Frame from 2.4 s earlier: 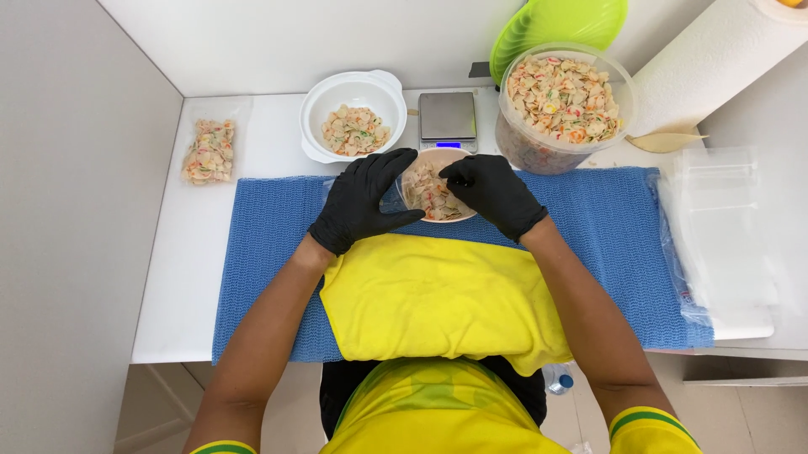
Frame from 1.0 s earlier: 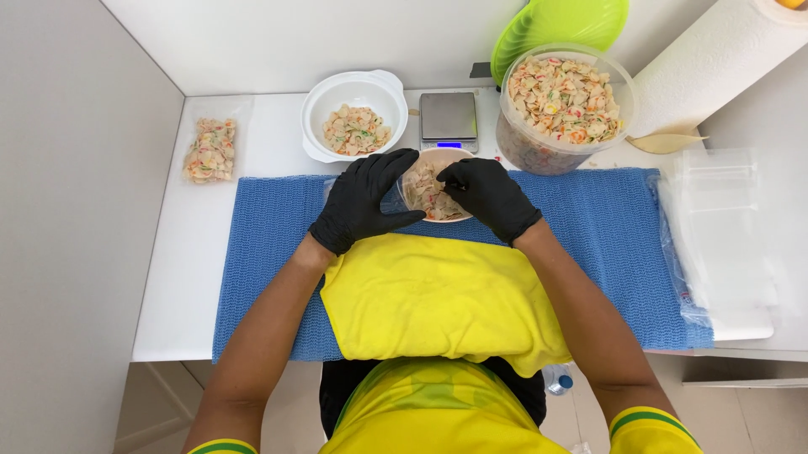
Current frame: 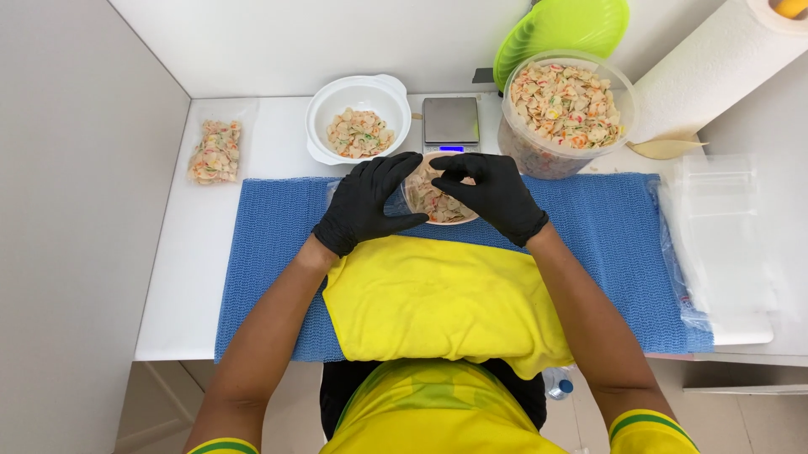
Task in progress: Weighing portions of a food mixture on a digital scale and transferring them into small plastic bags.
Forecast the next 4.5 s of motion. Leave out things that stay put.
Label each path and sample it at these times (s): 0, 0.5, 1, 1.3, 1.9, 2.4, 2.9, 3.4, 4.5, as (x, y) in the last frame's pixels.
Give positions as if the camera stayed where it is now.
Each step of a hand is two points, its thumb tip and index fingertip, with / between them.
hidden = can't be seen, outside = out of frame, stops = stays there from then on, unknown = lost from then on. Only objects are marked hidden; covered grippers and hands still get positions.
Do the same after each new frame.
left hand: (426, 219)/(420, 157) (421, 215)/(414, 152) (424, 217)/(417, 155) (417, 209)/(405, 148) (421, 210)/(413, 151) stops
right hand: (441, 178)/(436, 166) (449, 200)/(446, 188) (447, 171)/(443, 160) (445, 198)/(441, 188) (449, 186)/(446, 174) (449, 176)/(445, 173) (446, 195)/(443, 190) stops

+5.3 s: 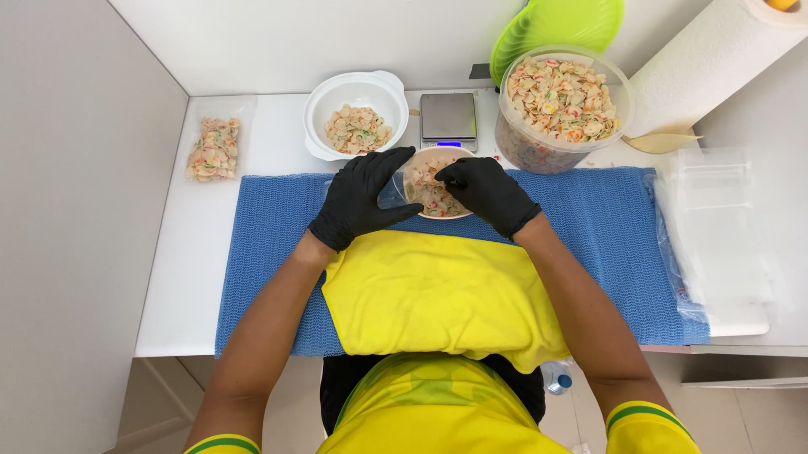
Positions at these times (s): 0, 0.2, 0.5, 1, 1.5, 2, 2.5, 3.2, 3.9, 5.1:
left hand: (420, 209)/(412, 149) (424, 213)/(417, 152) (423, 214)/(416, 153) (423, 214)/(416, 153) (415, 205)/(404, 144) (424, 214)/(415, 152) (424, 212)/(415, 152) (425, 212)/(416, 152) (409, 200)/(394, 137) (423, 213)/(414, 151)
right hand: (446, 185)/(443, 180) (452, 185)/(452, 181) (446, 166)/(441, 163) (444, 190)/(444, 185) (445, 184)/(440, 173) (447, 183)/(446, 177) (440, 193)/(437, 184) (441, 168)/(436, 158) (447, 177)/(451, 172) (443, 192)/(442, 178)

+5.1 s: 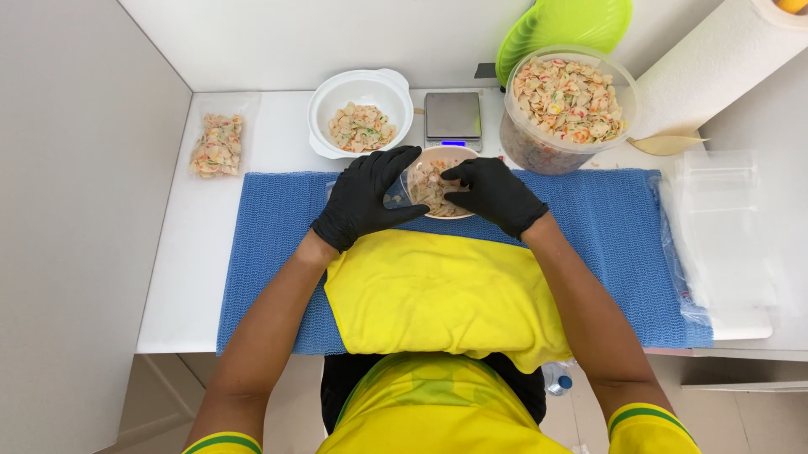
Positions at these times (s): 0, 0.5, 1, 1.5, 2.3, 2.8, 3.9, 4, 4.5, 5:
right hand: (447, 191)/(446, 178) (446, 171)/(443, 157) (453, 172)/(451, 165) (447, 196)/(445, 185) (447, 187)/(442, 180) (447, 180)/(446, 171) (437, 167)/(439, 160) (433, 171)/(429, 160) (442, 189)/(439, 183) (441, 193)/(434, 182)

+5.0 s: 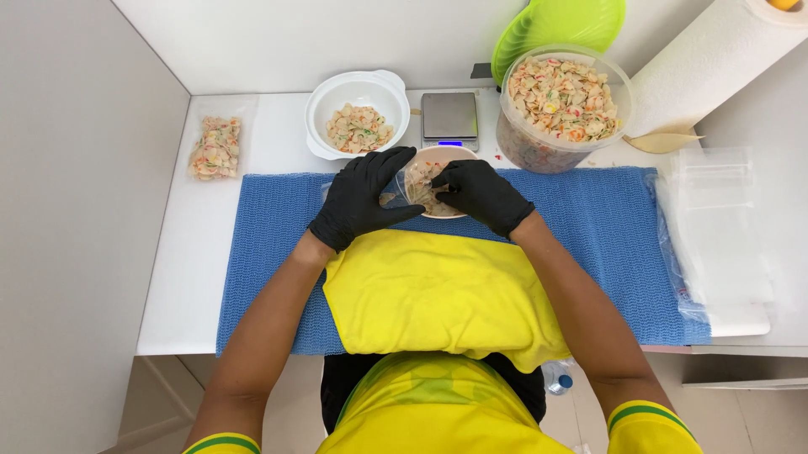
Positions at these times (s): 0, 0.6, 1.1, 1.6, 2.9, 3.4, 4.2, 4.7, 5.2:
small clear plastic bag: (391, 190) (392, 192) (393, 194) (393, 193) (386, 187) (393, 194) (393, 194) (342, 178) (384, 178)
left hand: (422, 212)/(413, 150) (423, 213)/(415, 152) (424, 215)/(416, 152) (422, 215)/(414, 154) (415, 207)/(403, 145) (423, 215)/(415, 150) (423, 217)/(417, 155) (348, 171)/(333, 107) (412, 202)/(396, 135)
right hand: (438, 193)/(432, 182) (434, 195)/(429, 187) (441, 169)/(434, 158) (443, 184)/(446, 182) (441, 183)/(440, 171) (442, 164)/(439, 158) (448, 168)/(444, 166) (444, 182)/(445, 175) (445, 193)/(443, 188)

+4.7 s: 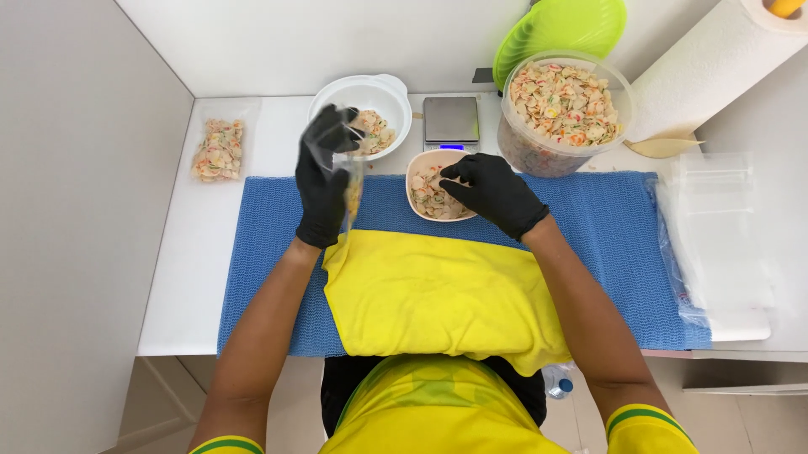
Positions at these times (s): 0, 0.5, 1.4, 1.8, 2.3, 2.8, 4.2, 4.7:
small clear plastic bag: (347, 179) (388, 180) (396, 194) stops
left hand: (353, 172)/(338, 109) (416, 204)/(400, 138) (427, 215)/(419, 152) stops
right hand: (447, 184)/(449, 177) (448, 195)/(446, 190) (448, 195)/(445, 192) (445, 196)/(446, 187) (454, 181)/(450, 172) (443, 167)/(436, 154) (449, 177)/(449, 172) (446, 195)/(443, 185)

